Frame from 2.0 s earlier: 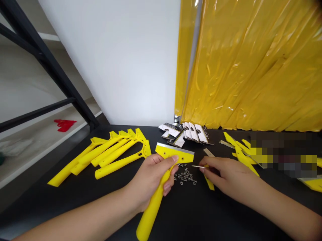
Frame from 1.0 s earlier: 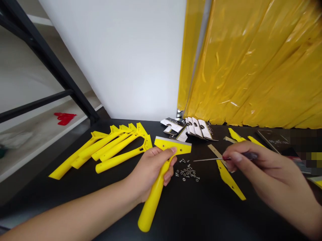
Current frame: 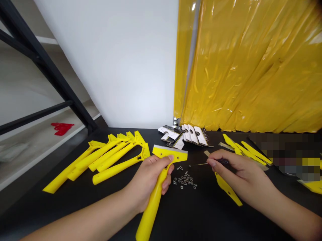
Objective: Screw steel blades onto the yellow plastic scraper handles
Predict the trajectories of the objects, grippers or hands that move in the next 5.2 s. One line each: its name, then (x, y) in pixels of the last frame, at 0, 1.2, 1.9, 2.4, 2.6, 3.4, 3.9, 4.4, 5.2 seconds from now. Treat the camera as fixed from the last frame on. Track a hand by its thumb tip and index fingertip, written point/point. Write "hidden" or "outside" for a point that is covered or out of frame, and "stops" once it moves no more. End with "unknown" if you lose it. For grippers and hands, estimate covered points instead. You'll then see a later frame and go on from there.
yellow scraper with steel blade: (158, 189) (162, 203) (160, 203) (161, 202) (160, 201) (160, 202) (155, 197) (154, 196) (152, 187)
small screwdriver: (211, 163) (222, 165) (220, 165) (220, 166) (220, 163) (213, 175) (209, 182) (207, 179) (203, 175)
small metal screw: (190, 166) (188, 173) (187, 173) (188, 173) (187, 172) (183, 170) (181, 167) (181, 167) (178, 165)
left hand: (174, 154)/(172, 173) (184, 169)/(178, 188) (183, 169)/(177, 187) (183, 169)/(178, 187) (182, 168)/(176, 186) (182, 168)/(175, 184) (181, 167)/(169, 183) (180, 167)/(169, 184) (177, 165)/(167, 178)
right hand: (210, 162)/(209, 167) (226, 159)/(223, 165) (223, 161)/(221, 166) (222, 163)/(220, 167) (224, 160)/(220, 162) (219, 182)/(213, 183) (212, 189)/(216, 189) (211, 187)/(217, 189) (207, 181)/(207, 178)

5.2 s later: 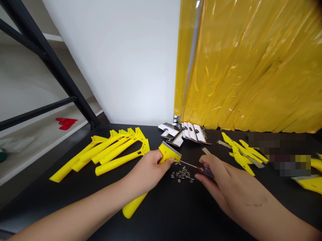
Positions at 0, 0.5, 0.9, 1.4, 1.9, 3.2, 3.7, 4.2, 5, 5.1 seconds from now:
yellow scraper with steel blade: (150, 178) (150, 175) (150, 173) (151, 173) (152, 174) (154, 174) (154, 172) (157, 162) (151, 159) (150, 159)
small screwdriver: (199, 169) (198, 169) (198, 166) (197, 170) (198, 167) hidden hidden (146, 169) (194, 178) (197, 186)
small metal screw: (176, 159) (175, 157) (174, 154) (175, 155) (175, 155) (174, 147) (172, 146) (172, 142) stops
left hand: (175, 160)/(165, 171) (174, 157)/(163, 172) (172, 154)/(160, 168) (172, 155)/(159, 166) (173, 155)/(159, 166) (173, 147)/(167, 158) (169, 145)/(166, 154) (165, 143)/(165, 147) (164, 137)/(162, 143) (164, 138)/(162, 143)
right hand: (202, 174)/(203, 171) (200, 173)/(206, 180) (201, 172)/(207, 176) (198, 175)/(208, 183) (197, 172)/(208, 182) unknown

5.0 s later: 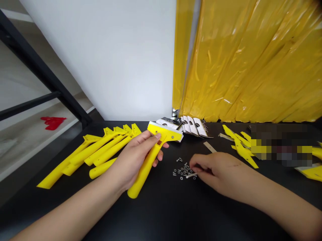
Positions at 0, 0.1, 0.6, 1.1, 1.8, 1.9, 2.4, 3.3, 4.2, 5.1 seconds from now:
yellow scraper with steel blade: (150, 159) (149, 160) (149, 162) (152, 162) (172, 187) (172, 187) (173, 187) (152, 160) (154, 163) (155, 164)
small screwdriver: (196, 175) (200, 183) (199, 188) (201, 176) (221, 151) (221, 149) (220, 152) (212, 142) (207, 150) (205, 154)
small metal screw: (173, 137) (172, 137) (172, 138) (177, 141) (204, 182) (204, 183) (204, 184) (175, 148) hidden hidden
left hand: (163, 134)/(161, 141) (163, 135)/(162, 141) (161, 135)/(161, 140) (167, 138)/(165, 147) (193, 171)/(190, 176) (193, 170)/(187, 170) (191, 172)/(184, 157) (168, 141)/(165, 146) (168, 144)/(165, 150) (170, 145)/(166, 150)
right hand: (201, 170)/(196, 174) (201, 177)/(200, 181) (202, 182)/(200, 182) (199, 173)/(201, 177) (199, 155)/(196, 166) (199, 154)/(192, 164) (198, 157)/(190, 166) (208, 140)/(211, 142) (200, 150)/(203, 155) (199, 154)/(202, 158)

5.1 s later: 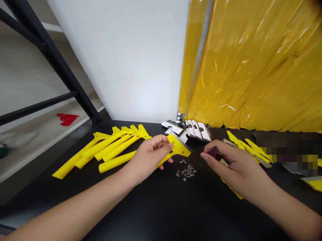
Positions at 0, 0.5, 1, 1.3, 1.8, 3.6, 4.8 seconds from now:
yellow scraper with steel blade: (161, 161) (159, 163) (158, 166) (164, 180) (170, 191) (167, 182) (167, 183)
small screwdriver: (209, 155) (212, 155) (213, 152) (220, 148) (219, 148) hidden (220, 152)
small metal screw: hidden (183, 152) (183, 153) (190, 163) (208, 189) (198, 176) (200, 172)
small metal screw: hidden (197, 169) (200, 163) (194, 164) (190, 165) hidden (188, 160)
left hand: (176, 145)/(172, 150) (174, 144)/(169, 149) (175, 145)/(170, 150) (184, 155)/(179, 160) (193, 169)/(194, 175) (187, 161)/(182, 165) (190, 159)/(184, 165)
right hand: (204, 155)/(206, 160) (210, 149)/(212, 153) (211, 146)/(212, 151) (225, 137)/(225, 141) (223, 139)/(223, 144) unknown

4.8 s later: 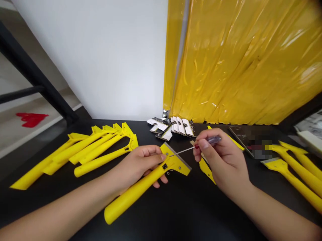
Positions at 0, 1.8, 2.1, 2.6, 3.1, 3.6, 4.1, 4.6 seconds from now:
yellow scraper with steel blade: (148, 181) (153, 175) (152, 176) (149, 175) (145, 172) (141, 173) stops
small screwdriver: (196, 147) hidden (191, 149) (189, 153) (182, 156) (181, 155) (180, 152) (179, 152)
small metal screw: (180, 167) (176, 167) (176, 167) (174, 163) hidden hidden hidden hidden
small metal screw: (168, 157) hidden (165, 155) (164, 152) (159, 146) (157, 145) stops
left hand: (171, 156)/(165, 162) (169, 155)/(163, 161) (169, 156)/(163, 161) (167, 153)/(160, 159) (161, 148)/(156, 155) (158, 146)/(154, 154) stops

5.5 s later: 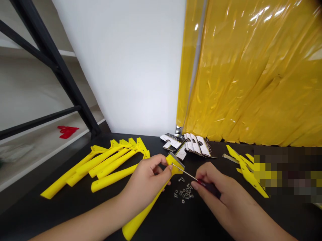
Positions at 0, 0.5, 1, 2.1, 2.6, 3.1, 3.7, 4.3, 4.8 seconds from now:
yellow scraper with steel blade: (154, 197) (155, 197) (155, 198) (147, 186) (212, 175) (277, 180) (291, 189) stops
small screwdriver: (198, 181) (198, 175) (198, 177) (204, 169) hidden hidden hidden hidden hidden
yellow plastic scraper handle: (121, 174) (121, 174) (121, 174) (121, 174) (121, 174) (123, 176) (144, 204) (162, 215) (162, 221)
steel blade strip: (218, 172) (218, 172) (218, 172) (218, 172) (218, 172) (218, 172) (224, 184) (219, 174) (213, 181)
left hand: (174, 167)/(170, 174) (173, 166)/(169, 173) (172, 166)/(169, 172) (165, 153)/(159, 157) (176, 176)/(173, 164) (134, 176)/(140, 167) (171, 179)/(163, 165) (189, 191)/(187, 198) (191, 192)/(189, 202)
right hand: (197, 182)/(199, 186) (203, 180)/(202, 181) (203, 182)/(204, 187) (203, 176)/(192, 169) (217, 183)/(211, 170) (270, 177)/(270, 172) (222, 164)/(219, 164) (221, 173)/(225, 176) (209, 175)/(219, 182)

